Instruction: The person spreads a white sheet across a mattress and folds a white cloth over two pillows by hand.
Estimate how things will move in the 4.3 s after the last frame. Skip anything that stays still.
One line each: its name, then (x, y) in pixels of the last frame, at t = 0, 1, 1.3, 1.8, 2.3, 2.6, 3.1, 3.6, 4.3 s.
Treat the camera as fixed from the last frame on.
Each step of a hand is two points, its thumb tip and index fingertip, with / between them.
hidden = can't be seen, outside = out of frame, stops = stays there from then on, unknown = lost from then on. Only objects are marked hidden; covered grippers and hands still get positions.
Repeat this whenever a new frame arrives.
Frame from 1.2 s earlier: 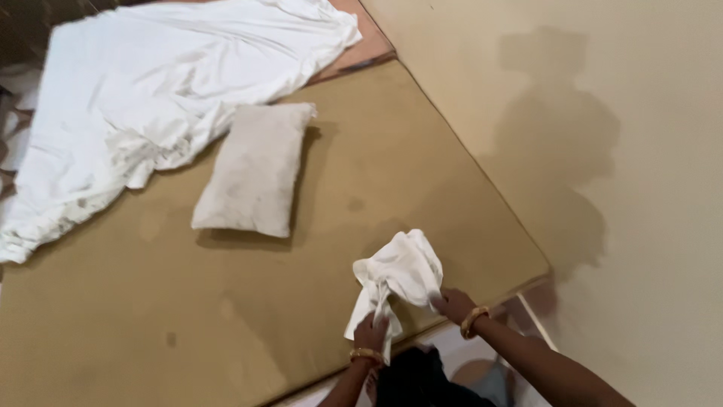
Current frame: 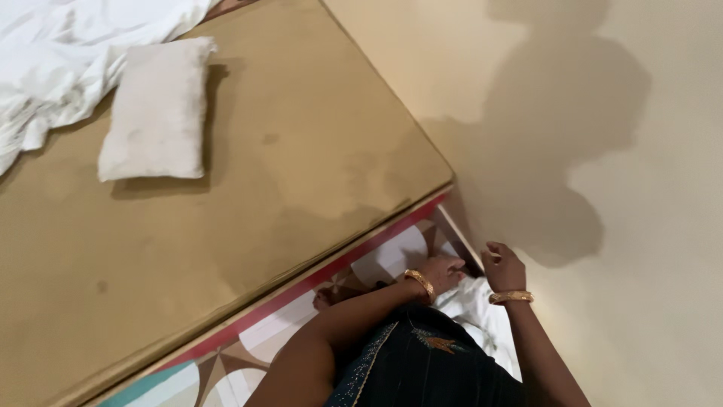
off-white pillow: (157, 111) (157, 111) (157, 111) (157, 111) (157, 111) (157, 111) (172, 120) (180, 137) (201, 219)
left hand: (464, 276)/(461, 263) (276, 208)/(274, 202) (252, 207)/(250, 202) (241, 212)/(238, 210) (253, 218)/(237, 208) (208, 174)/(209, 186) (231, 190)/(229, 208) (239, 216)/(236, 230) (233, 295)/(227, 303)
right hand: (483, 250)/(490, 243) (273, 195)/(276, 188) (252, 195)/(255, 189) (241, 202)/(242, 195) (252, 209)/(246, 187) (254, 213)/(249, 190) (252, 212)/(247, 190) (254, 211)/(249, 194) (256, 212)/(270, 217)

